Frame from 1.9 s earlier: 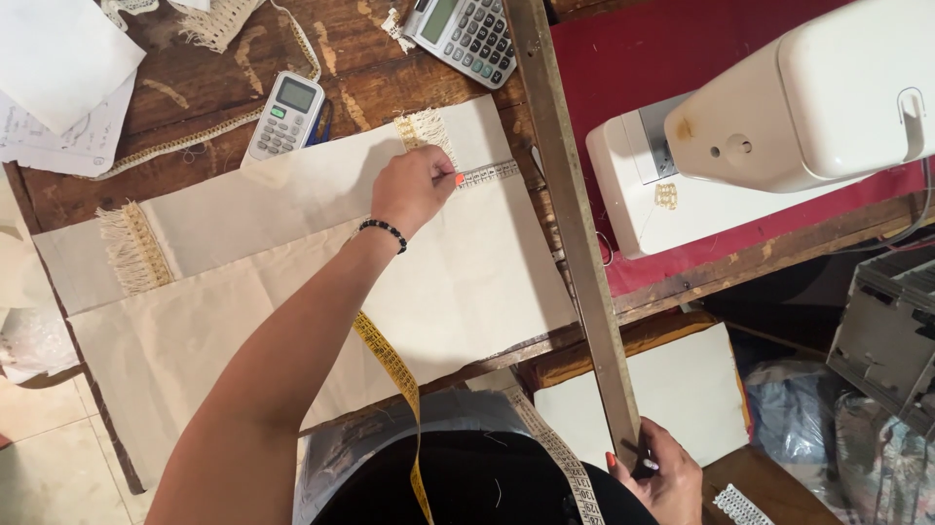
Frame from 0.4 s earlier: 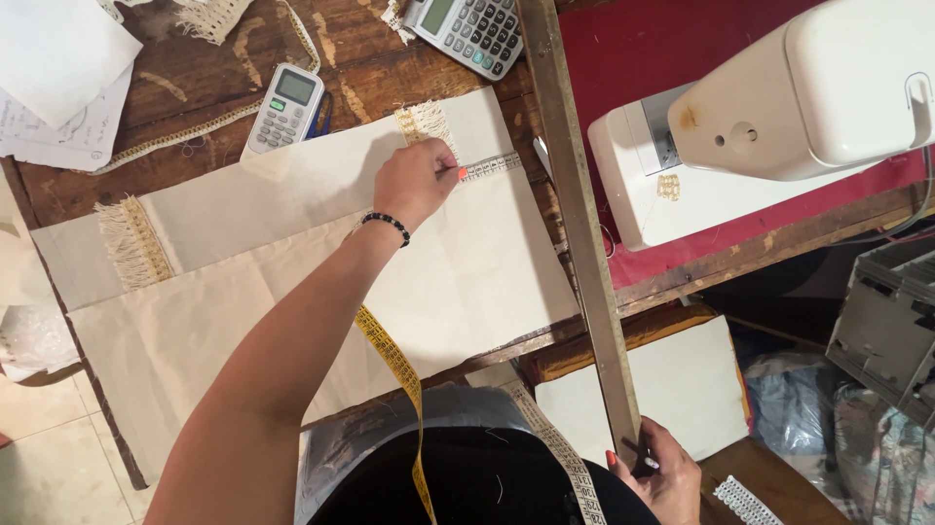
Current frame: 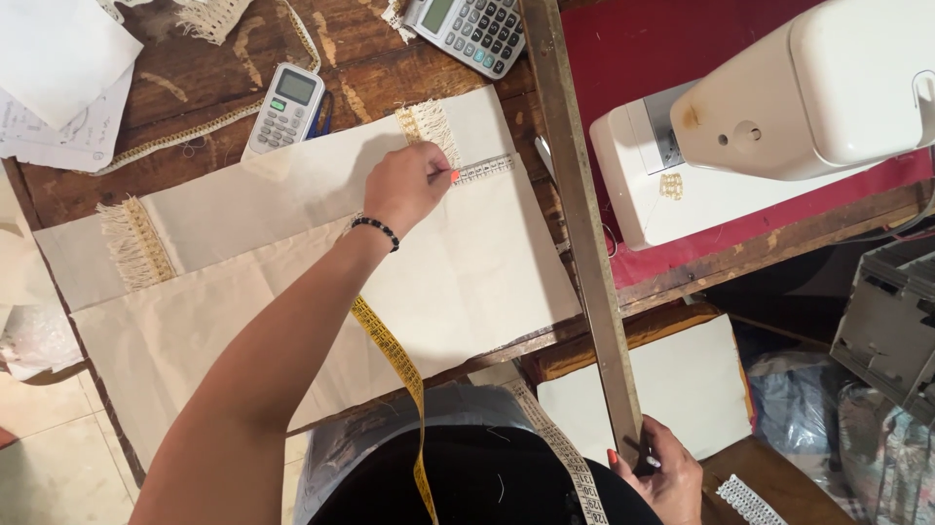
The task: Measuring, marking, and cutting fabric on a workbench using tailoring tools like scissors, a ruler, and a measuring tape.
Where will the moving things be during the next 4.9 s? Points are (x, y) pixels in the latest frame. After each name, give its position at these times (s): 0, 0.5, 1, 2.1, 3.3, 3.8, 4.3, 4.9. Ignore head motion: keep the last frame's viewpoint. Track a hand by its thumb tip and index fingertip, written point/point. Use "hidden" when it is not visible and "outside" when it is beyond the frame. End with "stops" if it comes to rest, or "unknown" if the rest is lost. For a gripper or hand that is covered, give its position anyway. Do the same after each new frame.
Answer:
long metal ruler: (581, 219) (577, 219) (538, 262) (570, 250) (518, 273) (526, 267) stops
lilac marking pencil: hidden hidden (630, 465) (637, 461) (598, 443) (590, 448) (591, 443) (597, 446)
yellow and white measuring tape: (386, 341) (385, 340) (385, 341) (384, 342) (311, 268) stops
left hand: (450, 173)/(446, 178) (444, 178)/(442, 183) (443, 177)/(443, 184) (446, 178)/(441, 182) (492, 229)/(474, 153) (522, 236)/(495, 144) stops
right hand: (611, 453)/(637, 419) (608, 450)/(632, 418) (598, 458)/(624, 423) (608, 458)/(638, 424) (584, 451)/(606, 416) stops

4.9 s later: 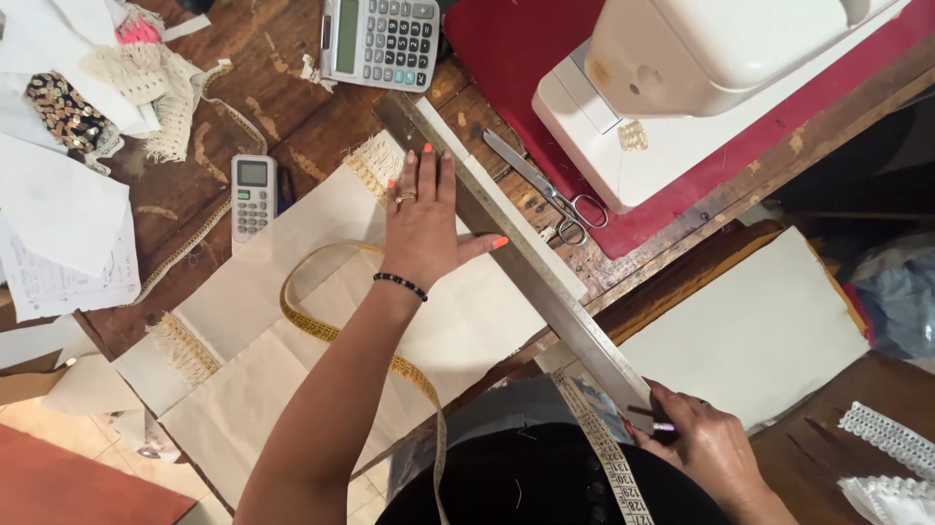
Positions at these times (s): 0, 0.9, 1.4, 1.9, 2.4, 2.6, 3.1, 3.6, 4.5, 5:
lilac marking pencil: (653, 420) (449, 112) (440, 107) (465, 137) (489, 167) (490, 168) (497, 178) (526, 215) (533, 223) (586, 274)
right hand: (634, 432)/(649, 386) (451, 105)/(438, 103) (439, 101)/(430, 99) (460, 132)/(448, 127) (491, 159)/(477, 160) (491, 163)/(479, 163) (495, 172)/(483, 171) (521, 212)/(512, 207) (529, 220)/(521, 213) (578, 271)/(565, 264)

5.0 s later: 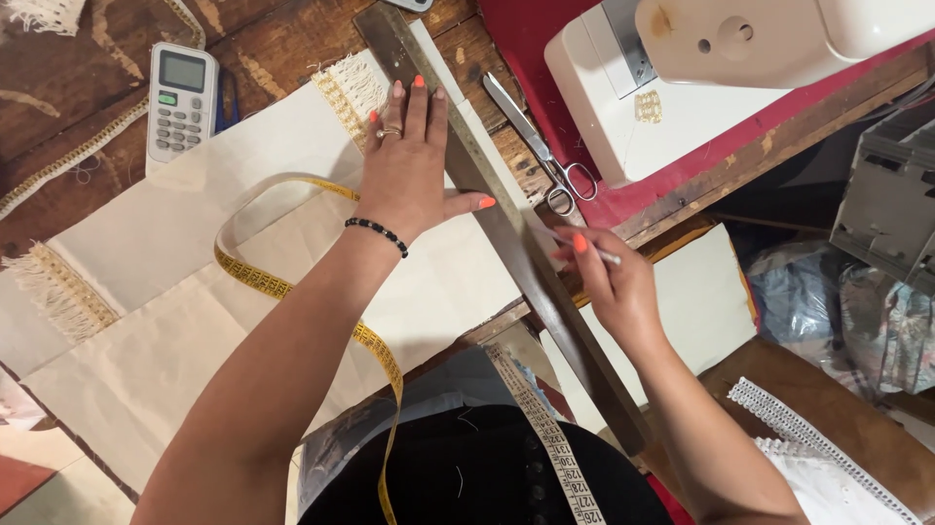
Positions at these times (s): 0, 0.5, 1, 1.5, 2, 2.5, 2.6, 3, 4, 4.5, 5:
long metal ruler: (503, 226) (500, 222) (501, 230) (507, 218) (363, 282) (256, 375) (271, 402) (329, 469) (345, 424) (402, 343) (417, 264)
lilac marking pencil: (581, 245) (605, 281) (645, 320) (620, 358) (656, 359) (511, 397) (507, 389) (540, 365) (560, 298) (610, 312) (631, 342)
yellow and white measuring tape: (256, 279) (256, 279) (256, 279) (256, 279) (299, 419) outside outside outside outside stops
cream fabric panel: (256, 309) (256, 309) (256, 309) (256, 309) (256, 309) (256, 309) (256, 309) (256, 309) (256, 309) (256, 309) (302, 325)
left hand: (492, 203)/(439, 93) (491, 201)/(438, 92) (496, 202)/(440, 95) (489, 195)/(435, 107) outside outside outside outside (170, 524)/(188, 516) outside (216, 484)/(209, 477)
right hand: (577, 241)/(558, 233) (600, 277)/(580, 268) (643, 309)/(621, 313) (599, 364)/(622, 338) (607, 348)/(621, 321) (482, 413)/(458, 373) (490, 410)/(463, 377) (537, 380)/(490, 351) (542, 312)/(514, 277) (589, 338)/(552, 300) (587, 363)/(584, 316)

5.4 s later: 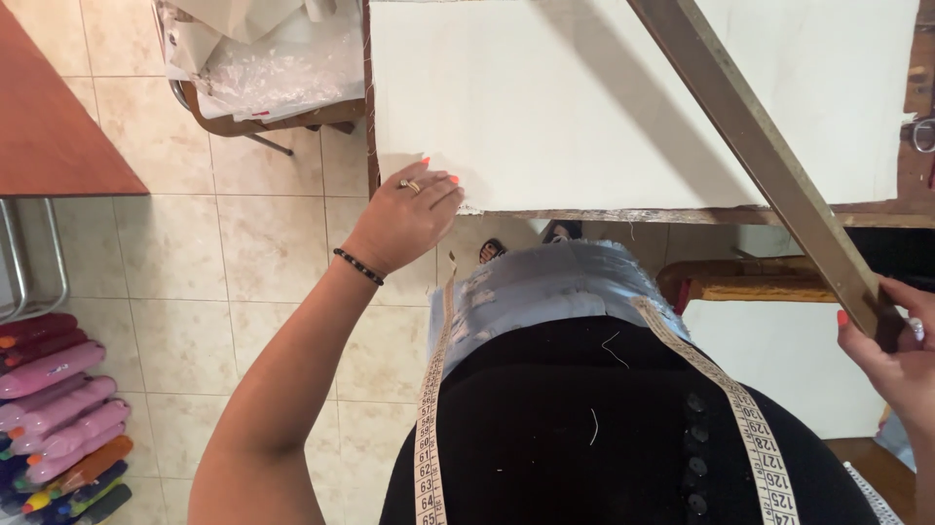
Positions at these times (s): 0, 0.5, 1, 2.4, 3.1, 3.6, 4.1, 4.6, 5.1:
long metal ruler: (752, 139) (699, 153) (707, 149) outside outside stops
lilac marking pencil: (913, 325) (894, 320) (895, 322) outside outside stops
yellow and white measuring tape: (428, 408) (428, 408) (428, 408) hidden (630, 268) (618, 303) (608, 329) stops
cream fabric panel: (636, 105) (632, 103) (644, 112) (626, 88) stops
left hand: (457, 196)/(458, 196) (444, 194)/(438, 205) (512, 185)/(496, 114) (571, 205)/(578, 185) unknown
right hand: (838, 328)/(879, 280) (830, 326)/(862, 284) (839, 327)/(870, 284) outside outside/(891, 186) outside (814, 315)/(797, 285) (905, 137)/(888, 123) outside

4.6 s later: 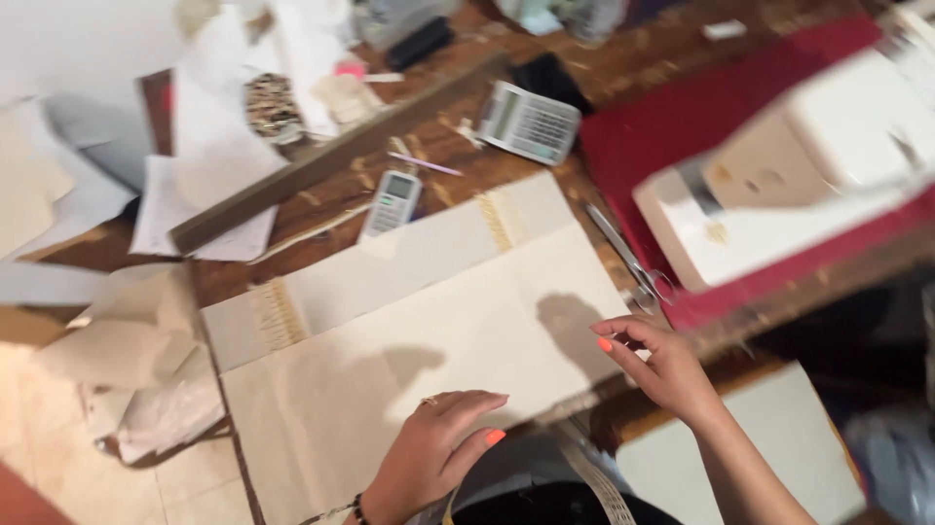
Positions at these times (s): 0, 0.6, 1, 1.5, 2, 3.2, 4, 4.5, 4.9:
cream fabric panel: (431, 372) (431, 372) (431, 372) (431, 372) (431, 372) (415, 365) (394, 368) (379, 376) (364, 375)
left hand: (498, 433)/(506, 403) (343, 288)/(334, 257) (272, 145)/(254, 117) (267, 116)/(273, 108) (222, 235)/(192, 245) (268, 430)/(268, 427) (263, 429)/(269, 428) (253, 431)/(261, 432) (247, 447)/(264, 438)
right hand: (606, 344)/(596, 332) (352, 130)/(336, 119) (334, 70)/(340, 47) (293, 81)/(292, 84) unknown

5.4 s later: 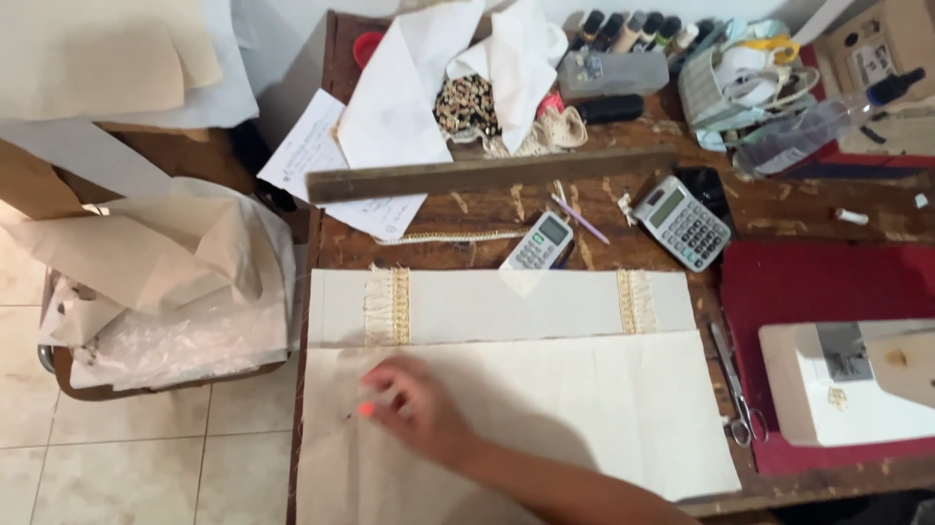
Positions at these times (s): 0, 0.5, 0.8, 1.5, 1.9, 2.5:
right hand: (373, 393)/(367, 378) (485, 84)/(477, 75) (406, 216)/(405, 219) (394, 499)/(399, 494) (402, 512)/(413, 504) (402, 515)/(402, 508)

